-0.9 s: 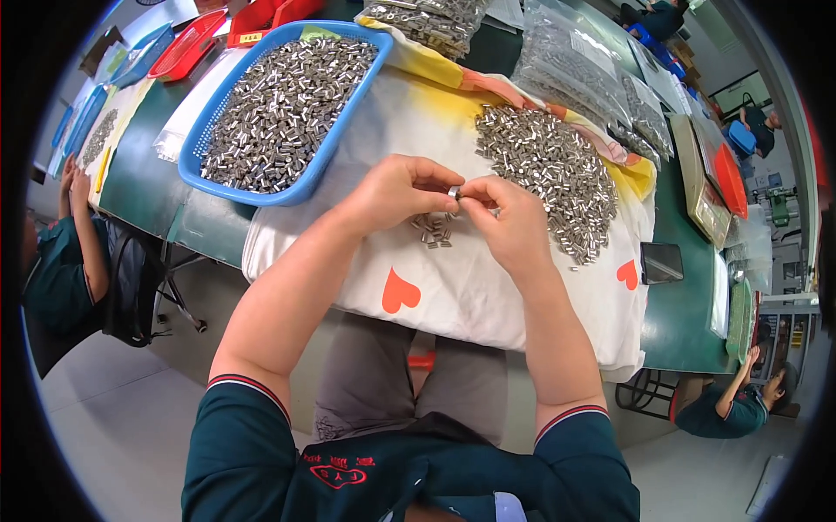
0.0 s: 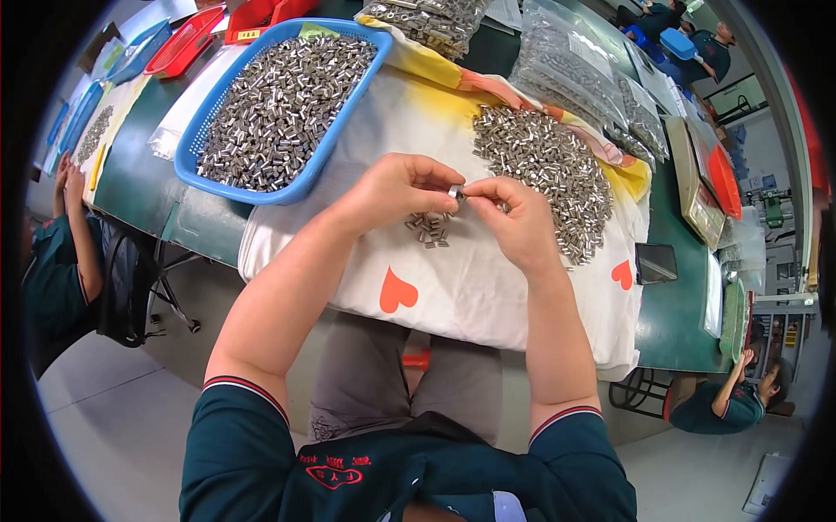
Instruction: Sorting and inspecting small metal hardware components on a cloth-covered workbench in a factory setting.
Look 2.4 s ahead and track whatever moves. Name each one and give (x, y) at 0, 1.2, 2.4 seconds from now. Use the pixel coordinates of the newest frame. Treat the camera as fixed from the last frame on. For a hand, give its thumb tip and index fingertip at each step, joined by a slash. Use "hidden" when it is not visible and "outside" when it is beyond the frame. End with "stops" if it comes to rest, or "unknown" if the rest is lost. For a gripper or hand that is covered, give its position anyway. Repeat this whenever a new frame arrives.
small silver metal clip: (456, 192) (457, 209) (470, 206)
large pile of silver metal clips: (549, 170) (537, 179) (519, 173)
left hand: (451, 203)/(455, 183) (452, 221)/(459, 199) (464, 223)/(469, 200)
right hand: (475, 201)/(473, 194) (540, 148)/(551, 132) (543, 74)/(535, 67)

